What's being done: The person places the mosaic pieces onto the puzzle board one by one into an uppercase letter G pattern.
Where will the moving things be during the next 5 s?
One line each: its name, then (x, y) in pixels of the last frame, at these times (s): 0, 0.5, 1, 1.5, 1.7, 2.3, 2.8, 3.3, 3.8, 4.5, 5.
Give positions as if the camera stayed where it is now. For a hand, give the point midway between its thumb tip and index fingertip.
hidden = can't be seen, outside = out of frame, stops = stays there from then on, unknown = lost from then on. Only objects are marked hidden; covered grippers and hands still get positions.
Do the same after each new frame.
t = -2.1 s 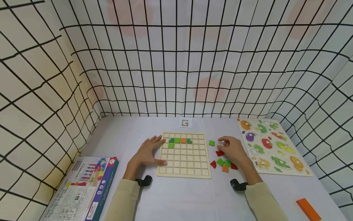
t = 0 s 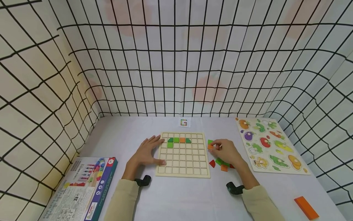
orange square tile: (211, 147) (192, 147) (178, 148) (171, 149) stops
right hand: (213, 148) (194, 148) (180, 148) (173, 149) (172, 150) (173, 150) (176, 147) (192, 146) (209, 145) (214, 143) (214, 143)

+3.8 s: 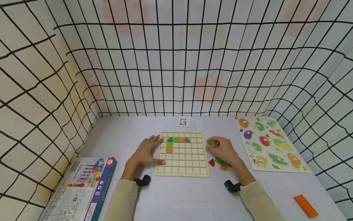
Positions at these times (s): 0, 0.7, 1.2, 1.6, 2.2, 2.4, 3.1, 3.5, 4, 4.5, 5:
light green square tile: (210, 142) (210, 142) (210, 142) (210, 143) (199, 146) (195, 146) (177, 154) (171, 156) stops
right hand: (209, 144) (213, 142) (213, 143) (213, 143) (202, 146) (199, 148) (180, 154) (175, 156) (173, 156) (173, 156) (180, 154)

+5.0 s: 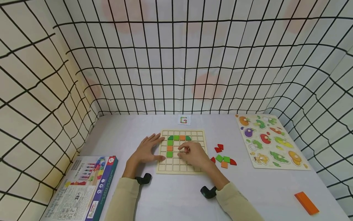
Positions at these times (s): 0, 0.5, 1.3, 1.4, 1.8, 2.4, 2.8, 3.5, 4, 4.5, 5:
red quarter-circle tile: (221, 147) (221, 147) (221, 147) (220, 146) (221, 146) (222, 146) (222, 145) (199, 145) (178, 152) (172, 157) (171, 157)
right hand: (181, 152) (198, 147) (222, 144) (223, 145) (225, 146) (225, 147) (225, 146) (203, 146) (182, 152) (176, 157) (174, 158)

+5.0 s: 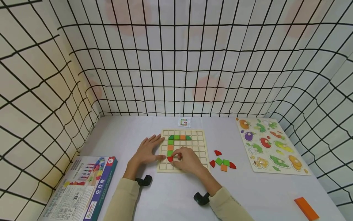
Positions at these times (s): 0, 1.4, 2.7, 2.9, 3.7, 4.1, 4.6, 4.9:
light green square tile: (219, 161) (219, 161) (221, 159) (221, 158) (208, 155) (197, 154) (187, 155) (181, 157)
right hand: (173, 160) (216, 151) (223, 160) (223, 159) (210, 155) (200, 155) (189, 156) (184, 158)

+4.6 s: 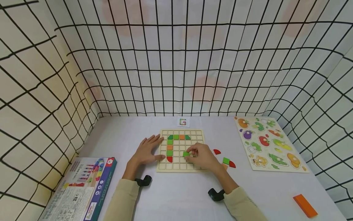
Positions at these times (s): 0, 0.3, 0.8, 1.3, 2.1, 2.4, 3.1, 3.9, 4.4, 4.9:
light green square tile: (186, 154) (180, 156) (176, 158) stops
orange square tile: (225, 166) (225, 166) (225, 166) (225, 166) hidden hidden (224, 167) (222, 163) (215, 156) (202, 153)
right hand: (188, 156) (183, 157) (178, 159) (179, 160) (194, 155) (209, 153) (224, 164) (225, 164) (217, 157) (205, 154)

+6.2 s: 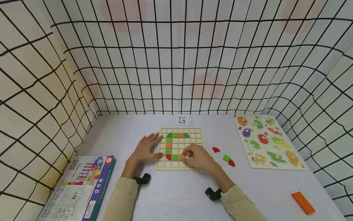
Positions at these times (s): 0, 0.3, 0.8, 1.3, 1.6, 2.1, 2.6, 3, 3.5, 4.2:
red quarter-circle tile: (211, 161) (211, 161) (211, 161) (211, 161) (211, 161) (211, 161) (212, 162) (213, 160) (210, 155) (194, 154)
right hand: (185, 158) (185, 158) (187, 156) (204, 152) (212, 153) (214, 161) (214, 163) (215, 161) (211, 156) (195, 155)

